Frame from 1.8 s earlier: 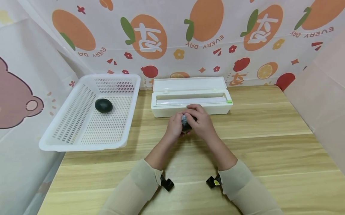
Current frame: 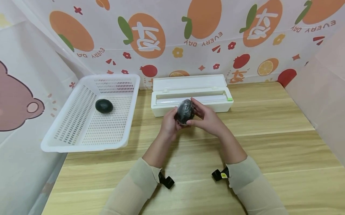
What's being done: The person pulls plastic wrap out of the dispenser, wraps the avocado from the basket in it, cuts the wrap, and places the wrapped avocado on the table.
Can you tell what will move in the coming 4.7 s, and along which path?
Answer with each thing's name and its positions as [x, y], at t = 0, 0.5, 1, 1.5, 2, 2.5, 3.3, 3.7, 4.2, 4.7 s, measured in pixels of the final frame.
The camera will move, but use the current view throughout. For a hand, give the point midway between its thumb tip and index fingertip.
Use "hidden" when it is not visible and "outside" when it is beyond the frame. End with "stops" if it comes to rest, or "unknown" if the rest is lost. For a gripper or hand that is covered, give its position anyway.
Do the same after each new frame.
plastic-wrapped dark avocado: [185, 112] [183, 112] [188, 113] [190, 113] [194, 113] [191, 122] stops
left hand: [172, 107] [171, 108] [176, 110] [177, 111] [181, 113] [179, 121] [176, 121] [180, 124] stops
right hand: [179, 109] [176, 111] [181, 112] [181, 112] [184, 112] [179, 120] [181, 118] [183, 121] [181, 121] [182, 118]

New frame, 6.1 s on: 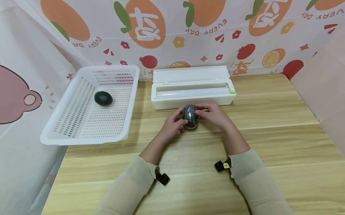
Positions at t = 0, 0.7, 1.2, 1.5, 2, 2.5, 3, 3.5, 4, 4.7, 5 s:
plastic-wrapped dark avocado: [190, 116] [191, 114] [201, 115] [219, 116] [239, 110] [242, 94] [236, 86] stops
left hand: [177, 112] [179, 113] [180, 112] [170, 106] [161, 92] [150, 97] [151, 98] [153, 98] [149, 96] [148, 95] [148, 92]
right hand: [186, 109] [183, 113] [193, 113] [211, 113] [232, 107] [235, 90] [230, 83] [227, 83] [230, 80] [215, 91] [215, 87]

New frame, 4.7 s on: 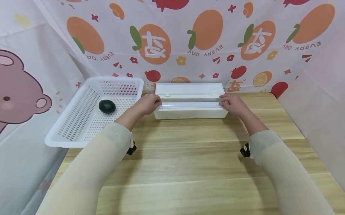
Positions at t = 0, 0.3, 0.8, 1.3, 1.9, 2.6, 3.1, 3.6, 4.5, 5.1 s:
clear plastic wrap sheet: [191, 105] [191, 103] [190, 102] [190, 101] [191, 99] [191, 99] [190, 97] [190, 95] [191, 89] [191, 86]
left hand: [152, 104] [151, 102] [150, 98] [149, 95] [149, 93] [149, 92] [148, 88] [147, 82] [145, 72] [144, 65]
right hand: [211, 104] [212, 100] [213, 97] [214, 94] [215, 91] [215, 89] [216, 86] [216, 81] [219, 73] [222, 65]

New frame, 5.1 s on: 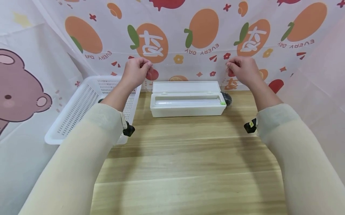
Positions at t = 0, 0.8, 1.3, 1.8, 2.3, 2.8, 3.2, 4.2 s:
clear plastic wrap sheet: [189, 84] [189, 80] [190, 78] [190, 75] [190, 71] [191, 67] [191, 63] [190, 55]
left hand: [142, 64] [140, 57] [139, 49] [136, 41] [135, 33] [133, 23] [130, 16] outside
right hand: [218, 64] [221, 55] [224, 48] [228, 42] [231, 35] [234, 25] [238, 16] outside

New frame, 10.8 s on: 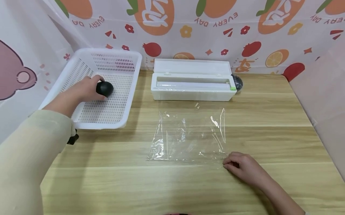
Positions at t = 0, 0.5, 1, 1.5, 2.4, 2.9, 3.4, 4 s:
dark green avocado: [104, 89] [104, 81] [120, 86] [170, 120] [190, 140] stops
left hand: [95, 90] [97, 81] [117, 85] [164, 121] [183, 142] stops
right hand: [216, 167] [216, 167] [216, 167] [216, 168] [215, 169] [197, 165] [189, 163] [192, 146]

